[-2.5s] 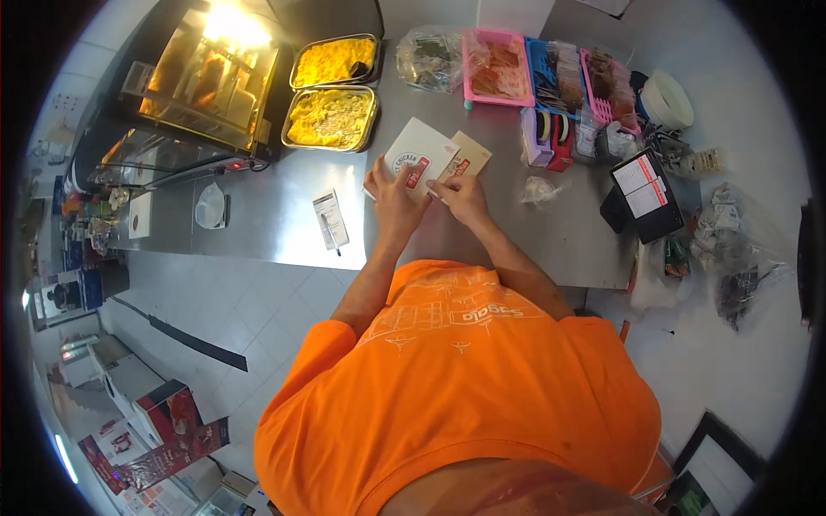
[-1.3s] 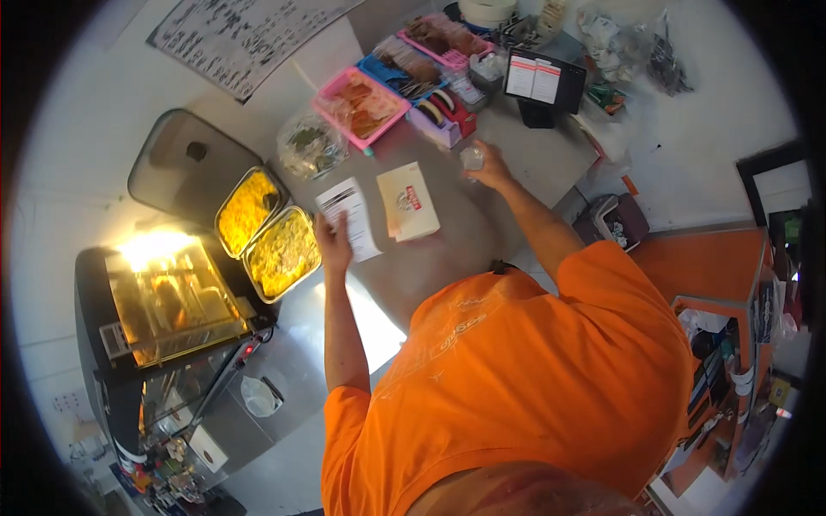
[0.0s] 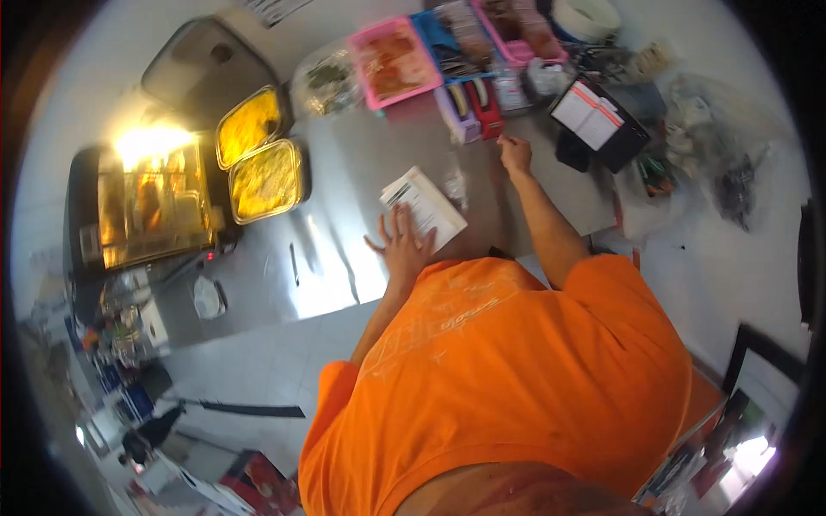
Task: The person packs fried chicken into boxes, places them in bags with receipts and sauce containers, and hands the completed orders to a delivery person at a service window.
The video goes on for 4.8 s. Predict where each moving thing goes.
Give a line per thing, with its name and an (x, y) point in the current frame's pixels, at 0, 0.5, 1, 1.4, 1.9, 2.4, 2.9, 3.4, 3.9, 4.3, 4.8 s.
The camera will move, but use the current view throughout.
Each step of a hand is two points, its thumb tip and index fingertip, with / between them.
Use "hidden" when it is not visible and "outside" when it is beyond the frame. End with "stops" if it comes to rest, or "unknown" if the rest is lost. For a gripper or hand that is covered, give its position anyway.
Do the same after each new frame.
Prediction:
white and red takeaway box: (426, 209) (426, 209) (426, 209) (426, 209) (426, 209) (428, 216) (394, 236) (387, 238) stops
tan and red takeaway box: hidden hidden hidden hidden hidden hidden (411, 246) (413, 221) stops
printed paper receipt: (416, 210) (415, 219) (418, 215) (418, 214) (418, 214) (423, 217) (389, 229) (383, 240) stops
crumpled thin plastic bag: (547, 83) (547, 83) (547, 83) (547, 83) (547, 83) (547, 83) (547, 83) (541, 71) (530, 66) (525, 77) (531, 70)
left hand: (429, 234)/(400, 211) (435, 232)/(405, 208) (435, 238)/(403, 209) (439, 249)/(401, 209) (442, 254)/(404, 209) (440, 246)/(400, 204) (398, 222)/(399, 205) (490, 197)/(481, 176) (497, 205)/(487, 193) (526, 179)/(517, 164) (511, 125)/(519, 119)
right hand: (488, 141)/(490, 141) (407, 191)/(415, 182) (478, 123)/(483, 119) (487, 133)/(489, 132) (460, 228)/(463, 233) (481, 213)/(483, 206) (428, 273)/(429, 262) (544, 84)/(544, 82) (532, 41)/(533, 42) (532, 64)/(535, 63) (534, 110)/(537, 102)

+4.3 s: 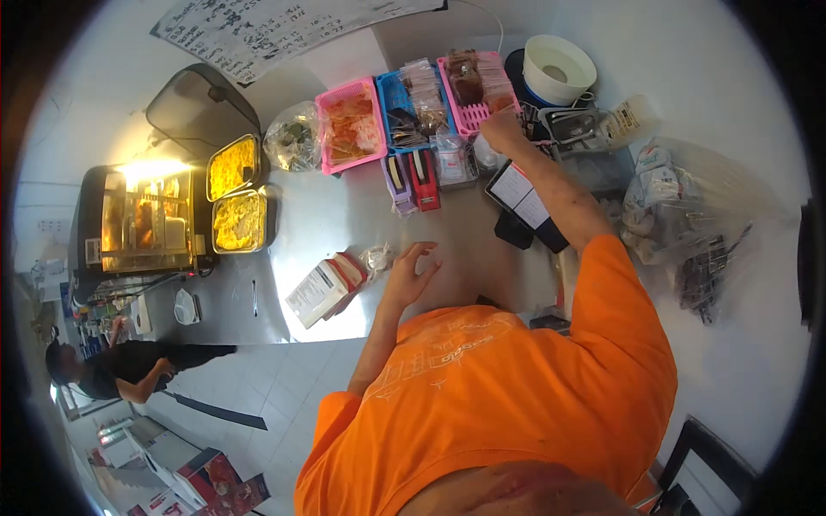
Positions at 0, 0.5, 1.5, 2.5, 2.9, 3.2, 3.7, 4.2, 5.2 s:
tan and red takeaway box: (346, 277) (346, 277) hidden hidden hidden (338, 298) (338, 291) (339, 284) (339, 284)
clear plastic carrier bag: hidden hidden hidden hidden hidden hidden hidden (613, 293) (629, 327)
crumpled thin plastic bag: (489, 144) (473, 146) (480, 133) stops
small white plastic packet: hidden hidden (298, 246) (302, 286) (304, 299) (297, 305) hidden hidden hidden
left hand: (438, 263)/(434, 246) (421, 212)/(438, 203) (317, 284)/(309, 271) (312, 288)/(310, 285) (317, 272)/(323, 256) (319, 262)/(338, 261) (306, 278)/(319, 271) (345, 238)/(305, 227) (602, 317)/(605, 301)
right hand: (491, 134)/(495, 132) (452, 196)/(456, 188) (337, 223)/(336, 218) (310, 272)/(309, 254) (320, 298)/(319, 274) (326, 304)/(343, 296) (314, 277)/(322, 263) (609, 295)/(610, 295) (637, 351)/(642, 350)

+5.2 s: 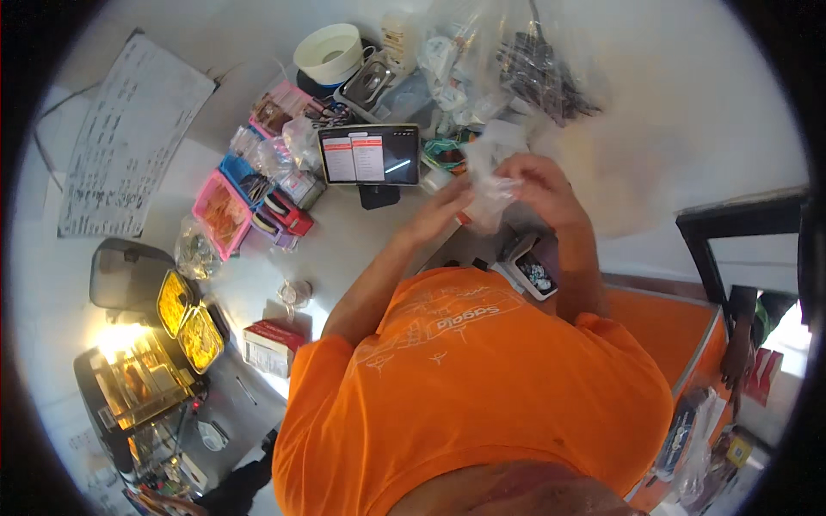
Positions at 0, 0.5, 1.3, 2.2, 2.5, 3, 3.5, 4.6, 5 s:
clear plastic carrier bag: (493, 181) (463, 225) (338, 261) (372, 259) (379, 260) (388, 303) (383, 277) (361, 268) (357, 267)
crumpled thin plastic bag: (289, 144) (289, 144) (289, 144) (289, 144) (289, 144) (289, 144) (289, 144) (295, 146) (262, 169)
left hand: (465, 196)/(464, 182) (384, 243)/(394, 239) (280, 314)/(275, 331) (292, 286)/(279, 274) (326, 314)/(324, 303) (303, 337)/(310, 325) (337, 289)/(333, 288) (358, 268)/(348, 257) (324, 243)/(330, 235)
right hand: (512, 192)/(516, 186) (518, 158)/(521, 158) (384, 230)/(397, 233) (432, 229)/(434, 222) (432, 301)/(434, 298) (431, 294)/(426, 292) (384, 265)/(372, 251) (286, 146)/(281, 131) (272, 155)/(267, 154)

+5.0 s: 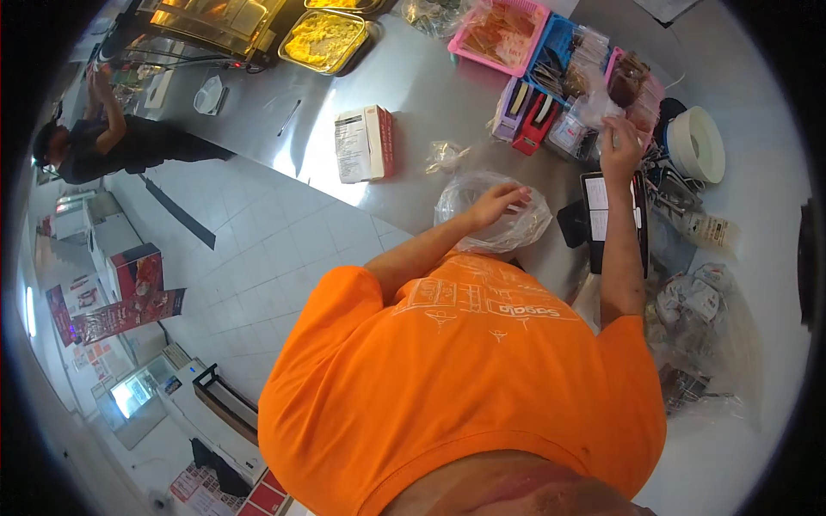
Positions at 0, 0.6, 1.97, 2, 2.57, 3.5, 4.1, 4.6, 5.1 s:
white and red takeaway box: (360, 144) (360, 144) (358, 145) (358, 146) (505, 236) (498, 214) stops
tan and red takeaway box: (385, 143) (385, 143) hidden hidden (485, 219) hidden hidden hidden hidden
printed paper receipt: (352, 147) (352, 147) (348, 145) (348, 146) (531, 241) (496, 215) (496, 208) (488, 213) (490, 217)
clear plastic carrier bag: (493, 213) (507, 211) (507, 211) (507, 211) (494, 191) (479, 216) (489, 219) (483, 228) (482, 233)
crumpled thin plastic bag: (598, 110) (601, 146) (609, 148) (609, 148) (609, 148) hidden hidden hidden hidden
left hand: (527, 199)/(531, 195) (596, 178)/(600, 163) (323, 120)/(354, 122) (320, 122)/(350, 124) (462, 196)/(468, 201) (454, 204)/(448, 198) (469, 234)/(467, 238) stops
right hand: (616, 122)/(615, 115) (602, 160)/(601, 160) (364, 129)/(380, 115) (368, 134)/(384, 119) (511, 256)/(501, 224) (515, 221)/(507, 202) (548, 206)/(548, 205) (537, 200)/(538, 197) (539, 196)/(545, 188)

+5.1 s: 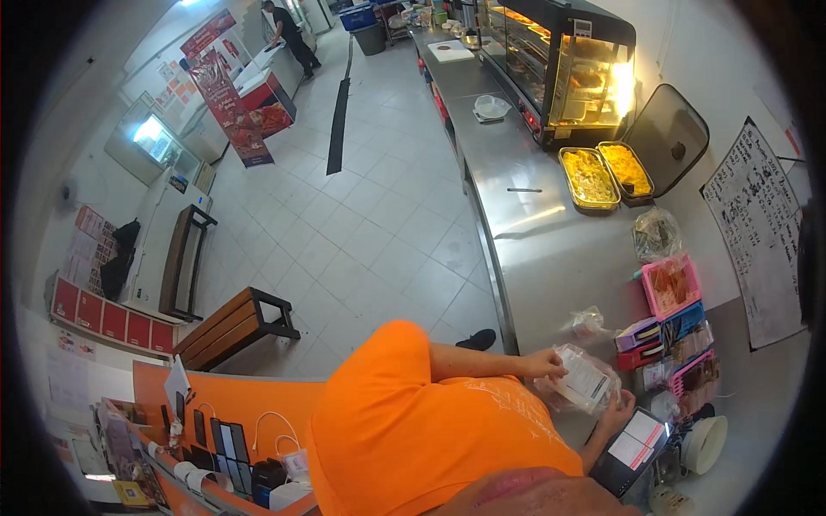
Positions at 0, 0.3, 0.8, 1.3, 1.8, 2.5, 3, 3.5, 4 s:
clear plastic carrier bag: (577, 382) (577, 381) (573, 380) (574, 382) (574, 383) (572, 379) (569, 363) (526, 307) hidden
left hand: (565, 372)/(556, 378) (565, 372)/(555, 379) (563, 370)/(555, 376) (562, 372)/(553, 378) (563, 371)/(556, 377) (569, 352)/(572, 356) (572, 339)/(578, 331) (422, 241)/(428, 244) (418, 152)/(422, 158)
right hand: (615, 393)/(621, 391) (615, 391)/(620, 388) (616, 389)/(619, 387) (615, 388)/(619, 386) (615, 388)/(619, 387) (632, 395)/(636, 388) (644, 389)/(656, 393) (502, 191)/(508, 186) (485, 93)/(490, 92)

